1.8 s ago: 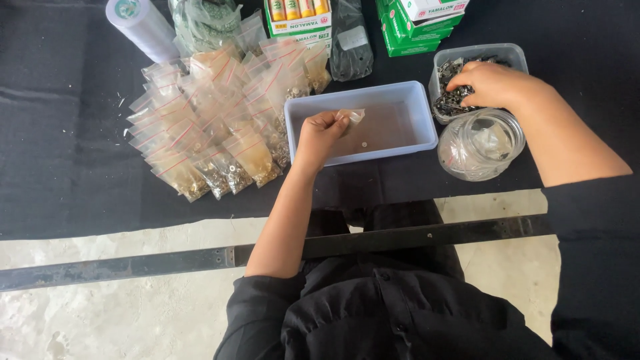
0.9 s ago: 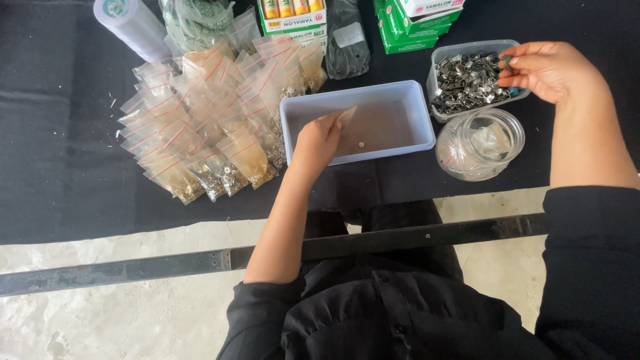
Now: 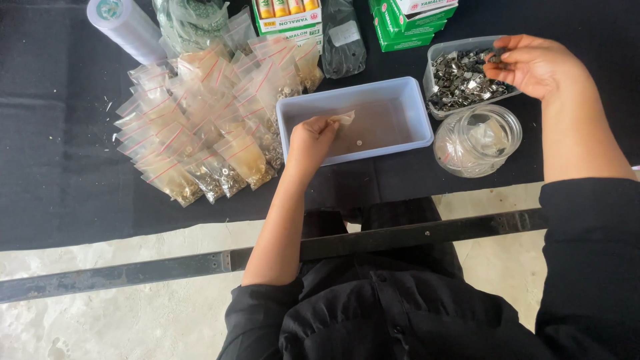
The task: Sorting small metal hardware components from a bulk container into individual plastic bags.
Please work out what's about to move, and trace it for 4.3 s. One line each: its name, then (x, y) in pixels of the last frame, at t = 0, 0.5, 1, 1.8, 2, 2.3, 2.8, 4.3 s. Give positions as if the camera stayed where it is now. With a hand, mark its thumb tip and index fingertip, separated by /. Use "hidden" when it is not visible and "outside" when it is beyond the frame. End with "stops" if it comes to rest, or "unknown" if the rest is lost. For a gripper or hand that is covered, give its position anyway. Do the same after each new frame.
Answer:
small clear zip bag with yellowish tint: (343, 120) (340, 120) (340, 122) (339, 128) stops
pinch of small metal clips: (494, 60) (488, 41) (367, 112) (351, 117) (349, 120) (344, 125) (340, 133) hidden
left hand: (333, 125)/(321, 141) (333, 125)/(343, 130) (335, 131)/(335, 136) (336, 133)/(336, 132) (335, 134)/(336, 130) (336, 132)/(337, 126) (337, 139)/(340, 126) (337, 138)/(339, 129)
right hand: (502, 58)/(497, 46) (488, 33)/(481, 24) (367, 98)/(358, 99) (351, 108)/(351, 106) (351, 115)/(349, 110) (349, 130)/(348, 116) (348, 124)/(339, 120) (346, 123)/(333, 121)

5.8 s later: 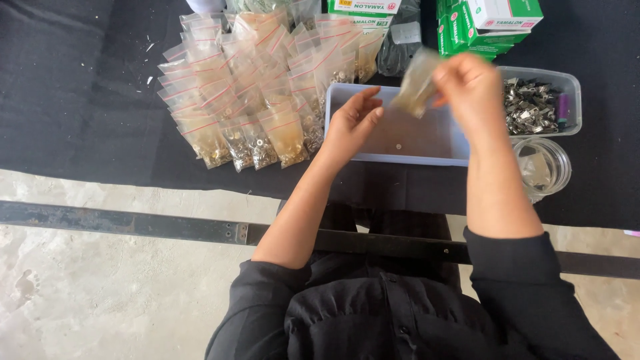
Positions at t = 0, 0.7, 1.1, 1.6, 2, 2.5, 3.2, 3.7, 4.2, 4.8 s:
small clear zip bag with yellowish tint: (417, 84) (438, 64) (434, 54) (411, 69) (419, 70) stops
small clear zip bag with red seal: hidden hidden hidden hidden hidden hidden hidden (459, 172) (428, 160) (417, 166)
left hand: (380, 111)/(378, 89) (391, 165)/(392, 169) (392, 166)/(393, 168) (392, 168)/(396, 168) (392, 167)/(395, 165) (397, 165)/(400, 166) (396, 170)/(398, 169) (424, 153)/(429, 121) (413, 166)/(415, 160) (402, 168)/(409, 141)
right hand: (436, 70)/(438, 76) (457, 56)/(455, 57) (449, 45)/(450, 41) (433, 63)/(424, 45) (477, 56)/(466, 53) (537, 174)/(532, 183) (539, 164)/(520, 150) (485, 164)/(483, 155) (452, 138)/(451, 137) (439, 167)/(433, 166)

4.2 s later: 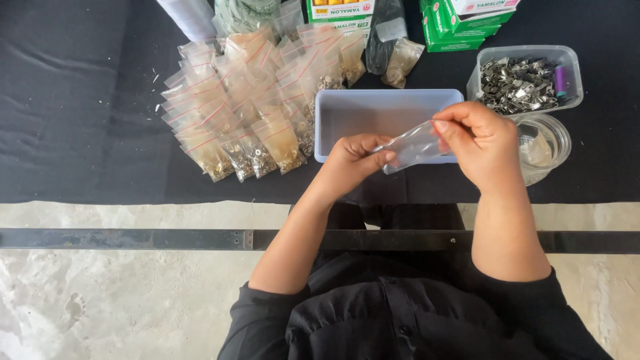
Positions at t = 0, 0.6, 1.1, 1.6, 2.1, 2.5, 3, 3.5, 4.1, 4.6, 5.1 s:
small clear zip bag with red seal: (412, 147) (400, 153) (401, 158) (396, 166) (394, 178) (380, 198) (382, 207) (365, 133) (351, 121) stops
handful of small metal clips: hidden hidden hidden hidden hidden hidden hidden hidden hidden (566, 78) (512, 82)
left hand: (398, 154)/(400, 149) (382, 156)/(390, 130) (396, 163)/(394, 156) (397, 170)/(393, 160) (396, 184)/(394, 167) (396, 210)/(403, 180) (396, 229)/(416, 202) (362, 124)/(363, 106) (349, 105)/(346, 86) stops
right hand: (432, 122)/(431, 121) (423, 152)/(418, 152) (434, 162)/(438, 154) (410, 173)/(409, 166) (397, 192)/(387, 176) (393, 224)/(386, 213) (397, 222)/(386, 217) (538, 59)/(531, 58) (523, 86)/(521, 81) (556, 68)/(546, 65) (501, 99)/(504, 88)

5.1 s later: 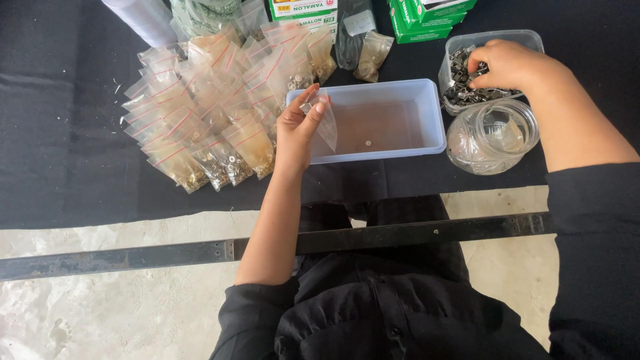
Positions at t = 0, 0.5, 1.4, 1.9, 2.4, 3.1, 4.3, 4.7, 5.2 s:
handful of small metal clips: (481, 69) (516, 62) (508, 65) (522, 54) (509, 60) (518, 64) (524, 59) (516, 69) (529, 59)
left hand: (321, 104)/(317, 86) (323, 105)/(319, 86) (315, 103)/(312, 84) (297, 94)/(308, 78) (301, 102)/(319, 83) (318, 104)/(310, 79) (291, 95)/(302, 77) (291, 95)/(304, 77) (311, 105)/(310, 79)
right hand: (472, 86)/(474, 75) (511, 63)/(515, 52) (501, 74)/(500, 60) (530, 60)/(534, 42) (518, 65)/(510, 46) (509, 48)/(508, 44) (540, 44)/(535, 48) (506, 45)/(508, 46) (473, 88)/(474, 76)

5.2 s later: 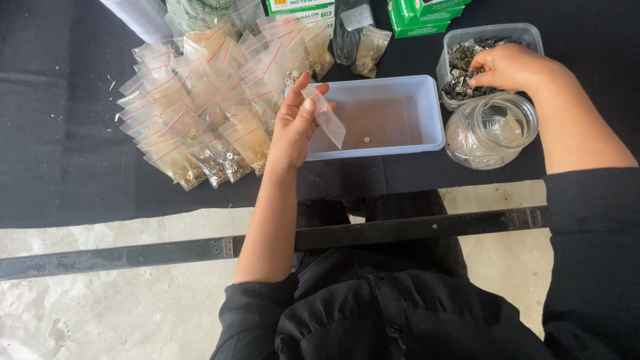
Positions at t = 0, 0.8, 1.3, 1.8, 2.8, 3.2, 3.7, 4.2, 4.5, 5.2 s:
handful of small metal clips: (527, 53) (559, 30) (379, 113) (363, 122) (354, 103) (355, 101) (352, 96) (351, 92) (351, 90) (348, 97)
left hand: (308, 102)/(307, 75) (320, 102)/(308, 73) (320, 104)/(299, 73) (333, 111)/(314, 76) (349, 121)/(338, 84) (349, 122)/(340, 88) (347, 120)/(335, 86) (347, 121)/(339, 89) (348, 121)/(336, 88) (348, 122)/(340, 93)
right hand: (471, 83)/(472, 71) outside/(564, 25) (365, 94)/(371, 101) (353, 125)/(352, 124) (355, 99)/(347, 92) (352, 94)/(348, 92) (353, 97)/(343, 92) (344, 101)/(339, 100) (349, 98)/(338, 92) (343, 106)/(336, 103)

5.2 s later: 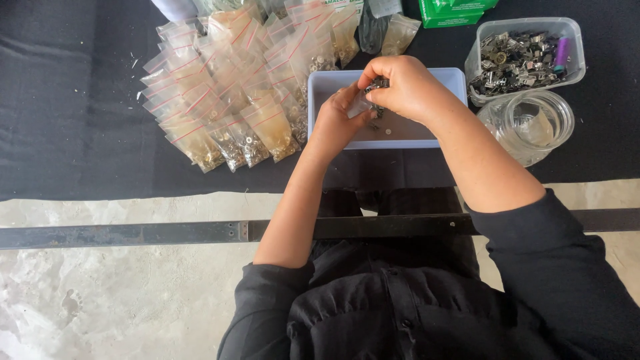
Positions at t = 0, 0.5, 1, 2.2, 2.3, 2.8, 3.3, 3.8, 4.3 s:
handful of small metal clips: (376, 87) (377, 79) hidden (378, 113) (378, 113) (383, 107) (389, 99) (376, 87) (373, 89)
left hand: (373, 113)/(367, 83) (373, 112)/(363, 77) (370, 109)/(364, 77) (368, 105)/(355, 74) (366, 104)/(354, 73) (364, 102)/(354, 74) (368, 111)/(360, 79) (372, 113)/(366, 79) (370, 112)/(366, 80)
right hand: (371, 96)/(363, 92) (368, 83)/(363, 81) (372, 98)/(361, 95) (400, 93)/(388, 95) (397, 125)/(401, 107) (377, 125)/(374, 119) (382, 92)/(391, 85) (370, 91)/(369, 87) (374, 92)/(362, 93)

